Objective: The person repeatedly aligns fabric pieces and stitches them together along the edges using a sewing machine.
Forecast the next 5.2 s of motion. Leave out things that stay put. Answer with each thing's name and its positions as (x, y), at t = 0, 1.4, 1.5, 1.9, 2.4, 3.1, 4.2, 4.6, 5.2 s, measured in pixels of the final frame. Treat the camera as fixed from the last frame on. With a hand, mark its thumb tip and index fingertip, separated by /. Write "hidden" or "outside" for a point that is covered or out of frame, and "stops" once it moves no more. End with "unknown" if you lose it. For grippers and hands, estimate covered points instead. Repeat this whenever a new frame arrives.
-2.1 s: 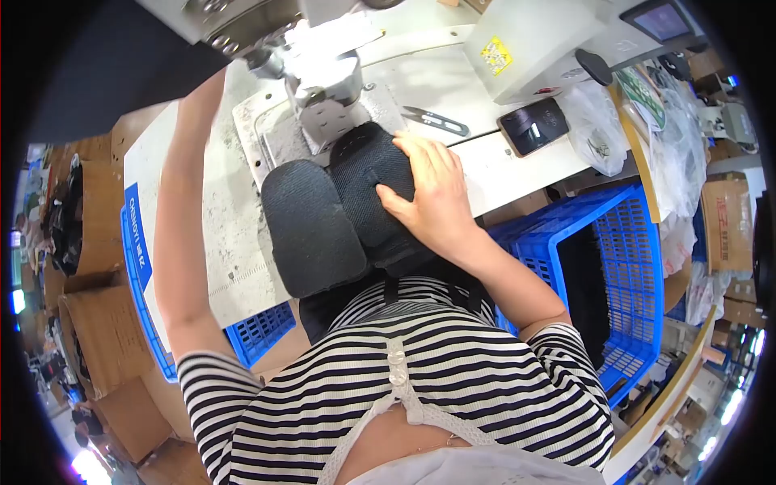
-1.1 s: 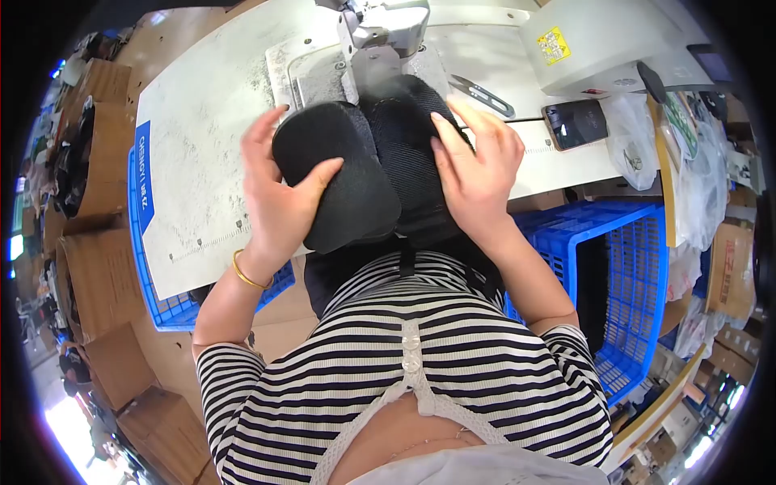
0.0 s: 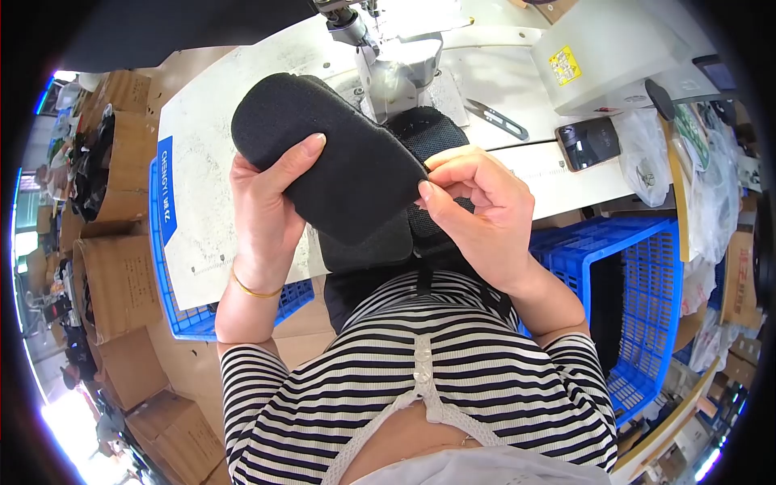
black fabric lining piece: (327, 158) (353, 73) (351, 62) (339, 57) (320, 43) (336, 81) (337, 103) (306, 73) (265, 73)
left hand: (309, 143)/(299, 112) (355, 115)/(359, 78) (353, 116)/(364, 87) (337, 128)/(361, 90) (339, 99)/(363, 62) (317, 92)/(338, 61) (365, 165)/(382, 140) (350, 124)/(366, 92) (345, 89)/(357, 54)
right hand: (425, 189)/(429, 180) (396, 114)/(373, 99) (394, 127)/(367, 95) (378, 144)/(352, 94) (361, 125)/(349, 65) (370, 117)/(357, 69) (400, 142)/(395, 159) (397, 100)/(384, 130) (386, 98)/(364, 109)

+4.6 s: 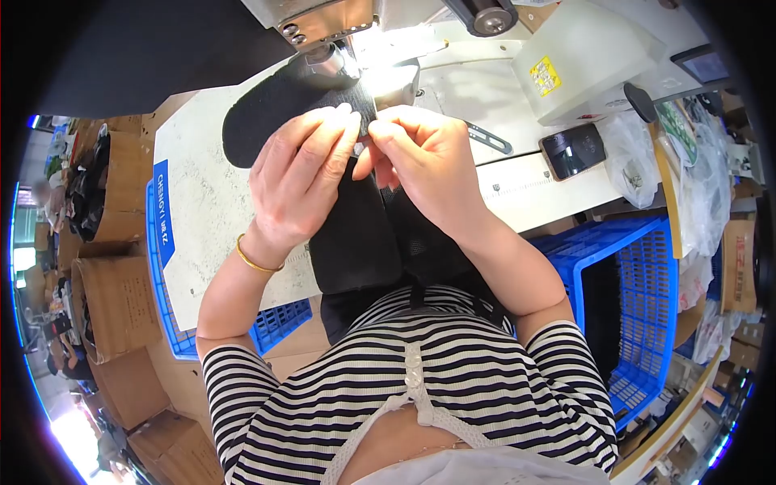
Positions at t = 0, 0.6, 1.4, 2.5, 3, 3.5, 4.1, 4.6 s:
black fabric lining piece: (291, 107) (253, 108) (308, 116) (325, 125) hidden hidden hidden hidden
black fabric lining piece: (354, 233) (354, 233) (354, 233) (354, 233) (354, 233) (368, 228) (320, 189) (308, 183)
black mesh fabric piece: (453, 194) (453, 194) (453, 194) (453, 194) (453, 194) (421, 190) hidden hidden
left hand: (335, 153)/(348, 123) (329, 119)/(338, 86) (321, 172)/(336, 130) (289, 136)/(280, 97) (288, 65)/(286, 56) (359, 217)/(342, 169) (306, 165)/(302, 135) (282, 158)/(279, 135)
right hand: (376, 130)/(366, 158) (366, 128)/(347, 139) (352, 157)/(356, 170) (398, 156)/(410, 129) (429, 195)/(452, 151) (440, 185)/(455, 148) (400, 204)/(397, 187) (405, 213)/(405, 198)

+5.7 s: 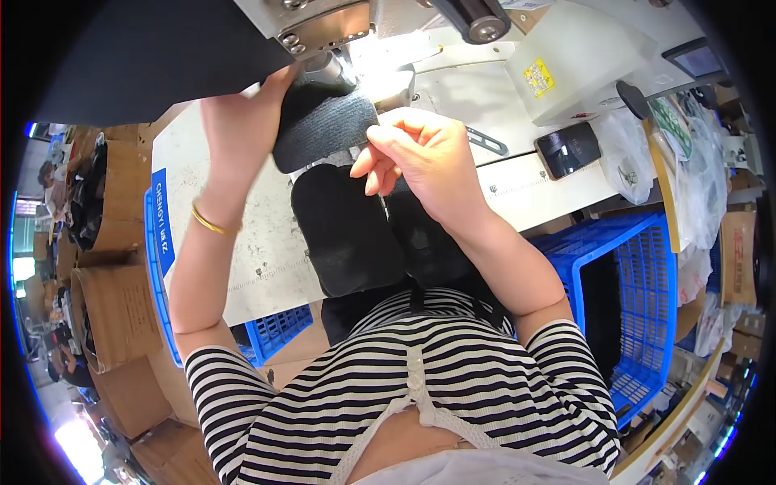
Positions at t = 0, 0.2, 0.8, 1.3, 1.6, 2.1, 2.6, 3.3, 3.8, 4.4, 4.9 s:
black fabric lining piece: (321, 121) (316, 107) (281, 86) (310, 86) (306, 113) (303, 134) (312, 146) (272, 112) (246, 113) (273, 139) (310, 134)
left hand: (294, 80)/(282, 61) (317, 153)/(334, 119) (312, 130)/(327, 100) (314, 124)/(328, 91) (305, 131)/(322, 105) (340, 168)/(357, 136) (351, 197)/(366, 182) (335, 151)/(344, 122) (328, 123)/(336, 95) (329, 127)/(342, 91) (322, 178)/(343, 141)
right hand: (375, 132)/(366, 149) (371, 133)/(364, 151) (367, 124)/(348, 130) (367, 140)/(354, 146) (346, 144)/(335, 135) (370, 163)/(351, 165) (382, 177)/(371, 191) (373, 117)/(361, 145) (378, 134)/(358, 148) (358, 152)/(342, 167) (358, 167)/(343, 168)

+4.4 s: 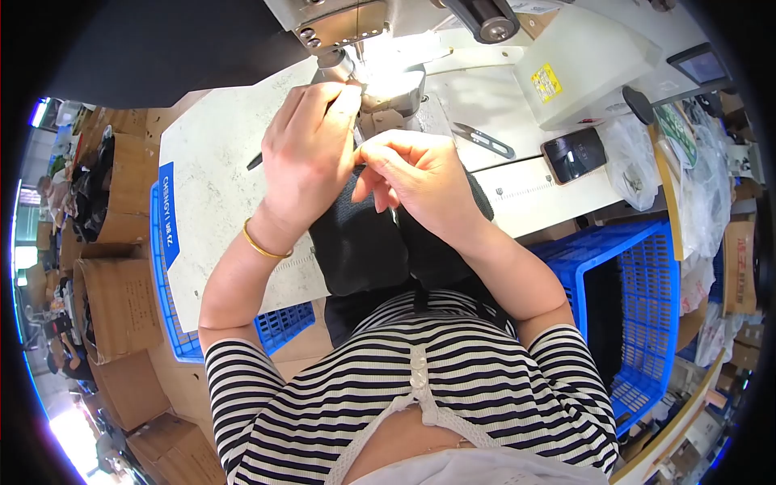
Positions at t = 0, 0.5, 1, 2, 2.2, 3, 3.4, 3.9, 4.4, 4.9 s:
black fabric lining piece: (285, 133) (323, 128) (321, 115) (334, 127) hidden hidden hidden hidden hidden hidden
black fabric lining piece: (361, 240) (361, 240) (361, 240) (361, 240) (361, 240) (338, 207) (325, 181) (322, 165) (322, 117) (336, 114)
black mesh fabric piece: (426, 228) (426, 228) (426, 228) (426, 228) (426, 228) (391, 150) hidden hidden hidden hidden
left hand: (340, 124)/(354, 89) (332, 174)/(354, 138) (354, 166)/(370, 127) (283, 97)/(300, 87) (286, 30)/(293, 35) (333, 175)/(329, 142) (298, 153)/(288, 130) (306, 128)/(293, 108) (313, 58)/(307, 53) (309, 80)/(301, 60)
right hand: (368, 149)/(352, 164) (368, 164)/(352, 165) (379, 151)/(358, 153) (433, 187)/(465, 144) (428, 204)/(456, 157) (424, 170)/(411, 162) (413, 215)/(406, 202) (406, 198)/(401, 177) (393, 123)/(378, 143) (392, 125)/(382, 146)

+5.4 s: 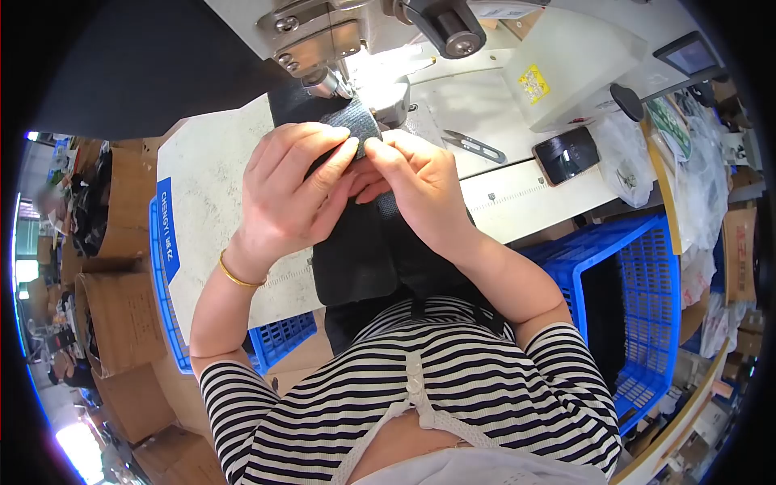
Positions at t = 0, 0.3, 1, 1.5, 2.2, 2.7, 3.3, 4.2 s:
black fabric lining piece: (318, 115) (313, 109) (277, 103) (285, 106) (293, 126) (298, 143) (316, 154) (248, 126)
left hand: (336, 170)/(348, 144) (327, 168)/(341, 138) (321, 139)/(330, 110) (332, 144)/(335, 108) (315, 161)/(329, 124) (346, 182)/(349, 131) (351, 209)/(361, 187) (327, 139)/(336, 110)
right hand: (375, 144)/(357, 165) (369, 146)/(364, 174) (355, 139)/(337, 154) (356, 153)/(339, 170) (340, 157)/(323, 163) (364, 180)/(356, 194) (378, 184)/(376, 201) (374, 137)/(360, 153)

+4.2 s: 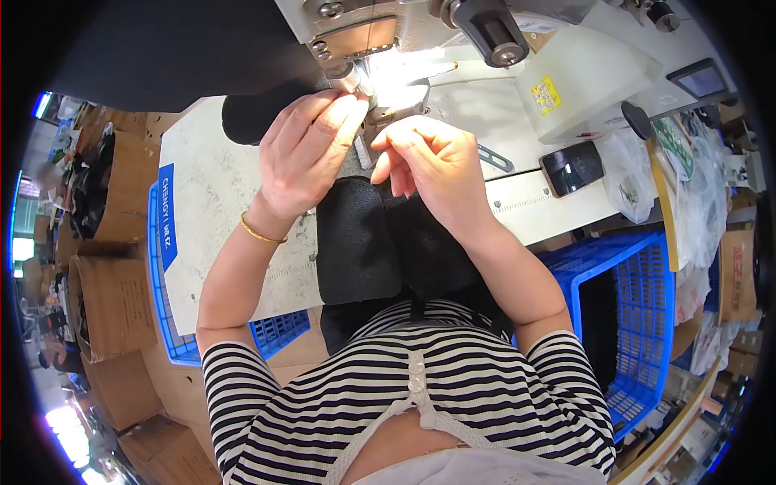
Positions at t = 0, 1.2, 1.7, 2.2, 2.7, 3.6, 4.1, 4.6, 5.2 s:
black fabric lining piece: (267, 113) (318, 121) (330, 139) (322, 113) (326, 108) (293, 98) hidden hidden hidden
black fabric lining piece: (358, 240) (358, 240) (358, 240) (358, 240) (358, 240) (358, 240) (377, 239) (389, 220) (318, 196)
black mesh fabric piece: (422, 236) (422, 236) (422, 236) (422, 236) (422, 236) (422, 236) (440, 205) (417, 156) hidden
left hand: (344, 134)/(356, 105) (292, 144)/(311, 93) (344, 191)/(364, 158) (360, 165)/(375, 123) (366, 171)/(370, 124) (294, 43)/(306, 46) (354, 230)/(333, 185) (337, 192)/(333, 159) (293, 174)/(285, 151)
right hand: (392, 136)/(377, 151) (381, 158)/(368, 175) (376, 177)/(368, 179) (384, 148)/(374, 165) (383, 146)/(374, 156) (431, 218)/(454, 178) (435, 210)/(454, 181) (420, 186)/(408, 168) (406, 220)/(409, 209)

